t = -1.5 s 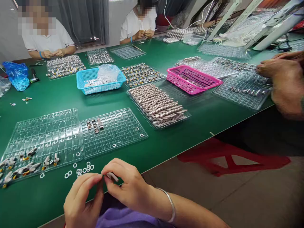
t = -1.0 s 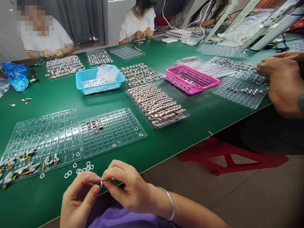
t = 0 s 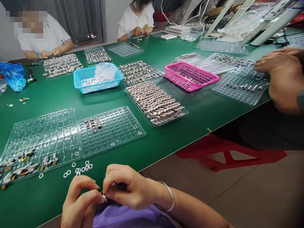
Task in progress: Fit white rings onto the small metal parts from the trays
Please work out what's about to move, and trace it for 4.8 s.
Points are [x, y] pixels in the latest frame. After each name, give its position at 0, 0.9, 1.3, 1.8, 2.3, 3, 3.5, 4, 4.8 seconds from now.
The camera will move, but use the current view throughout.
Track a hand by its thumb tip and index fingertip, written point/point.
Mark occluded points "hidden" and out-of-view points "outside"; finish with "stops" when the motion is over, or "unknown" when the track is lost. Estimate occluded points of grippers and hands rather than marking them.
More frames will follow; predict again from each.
white earbud with yellow tab: [108, 193] [112, 189] [112, 192] [112, 192] [111, 194] [110, 196] [112, 201] [110, 205] [110, 207]
left hand: [92, 194]/[103, 201] [104, 190]/[105, 200] [106, 193]/[108, 203] [106, 193]/[108, 205] [103, 196]/[107, 208] [95, 199]/[103, 206] [97, 198]/[101, 210] [101, 201]/[102, 212] [99, 199]/[102, 213]
right hand: [106, 195]/[107, 198] [108, 199]/[110, 194] [110, 203]/[110, 196] [110, 203]/[110, 195] [110, 206]/[110, 198] [108, 201]/[108, 203] [108, 207]/[111, 208] [108, 215]/[112, 212] [112, 217]/[114, 213]

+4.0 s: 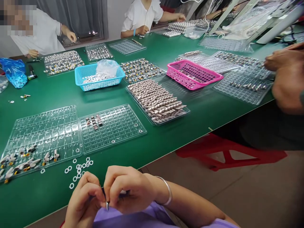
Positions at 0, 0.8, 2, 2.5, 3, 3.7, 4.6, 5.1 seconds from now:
white earbud with yellow tab: [110, 199] [110, 201] [106, 201] [110, 183] [112, 176] [124, 158] [113, 187] [115, 192]
small round metal part: [100, 123] [100, 123] [100, 123] [100, 123] [100, 123] [99, 121] [104, 167] [106, 174]
left hand: [102, 195]/[103, 206] [100, 193]/[102, 207] [95, 199]/[103, 208] [99, 185]/[101, 179] [109, 179]/[109, 180] [101, 122]/[101, 122] [104, 172]/[105, 164] [102, 179]/[105, 171]
right hand: [108, 208]/[112, 206] [112, 210]/[115, 207] [114, 209]/[119, 211] [112, 184]/[113, 186] [113, 179]/[112, 178] [122, 159]/[123, 162] [114, 187]/[113, 191] [119, 197]/[116, 199]

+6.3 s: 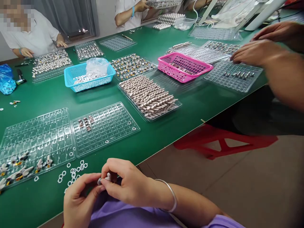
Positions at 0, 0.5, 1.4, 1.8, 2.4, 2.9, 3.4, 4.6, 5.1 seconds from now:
white earbud with yellow tab: [106, 179] [107, 175] [106, 175] [105, 177] [98, 189] [99, 181] [105, 177] [105, 180] [103, 177]
left hand: [102, 185]/[101, 178] [98, 185]/[102, 179] [100, 180]/[103, 172] [98, 180]/[102, 171] [88, 175]/[97, 180] [92, 173]/[98, 168] [98, 181]/[96, 177] [105, 185]/[105, 178] [104, 186]/[105, 177]
right hand: [104, 182]/[107, 185] [103, 184]/[105, 175] [99, 178]/[100, 179] [97, 180]/[98, 179] [100, 190]/[99, 180] [102, 190]/[101, 176] [101, 189]/[104, 175] [106, 181]/[100, 180] [105, 173]/[104, 169]

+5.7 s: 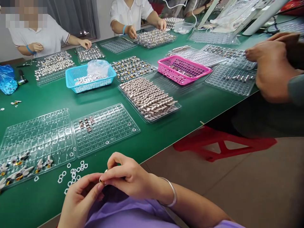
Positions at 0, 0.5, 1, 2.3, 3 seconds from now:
left hand: [105, 186]/[106, 178] [106, 184]/[110, 178] [106, 187]/[113, 181] [101, 183]/[104, 178] [100, 191]/[108, 181]
right hand: [106, 181]/[101, 183] [109, 179]/[108, 188] [110, 178]/[106, 178] [107, 188]/[105, 178] [108, 183]/[105, 184]

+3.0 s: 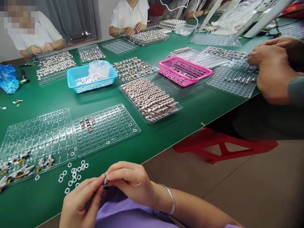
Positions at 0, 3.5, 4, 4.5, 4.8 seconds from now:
white earbud with yellow tab: [105, 181] [109, 197] [145, 107] [146, 110] hidden
right hand: [109, 182]/[106, 183] [111, 194]/[113, 200] [146, 109]/[143, 110] [148, 111]/[143, 112] [141, 134]/[133, 134]

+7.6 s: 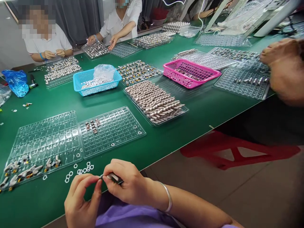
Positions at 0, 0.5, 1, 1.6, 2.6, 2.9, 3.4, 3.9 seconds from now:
white earbud with yellow tab: [109, 177] [110, 174] [109, 173] [110, 172] [109, 174] [108, 174] [116, 164] [114, 164]
left hand: [97, 182]/[99, 181] [99, 179]/[101, 182] [99, 182]/[102, 186] [99, 179]/[101, 181] [99, 180]/[100, 188] [101, 181]/[101, 189] [82, 150]/[83, 149] [89, 127]/[85, 129]
right hand: [106, 178]/[107, 183] [106, 176]/[107, 179] [103, 179]/[106, 178] [104, 175]/[108, 176] [102, 179]/[107, 177] [102, 180]/[106, 179] [110, 167]/[113, 167] [110, 167]/[113, 168]

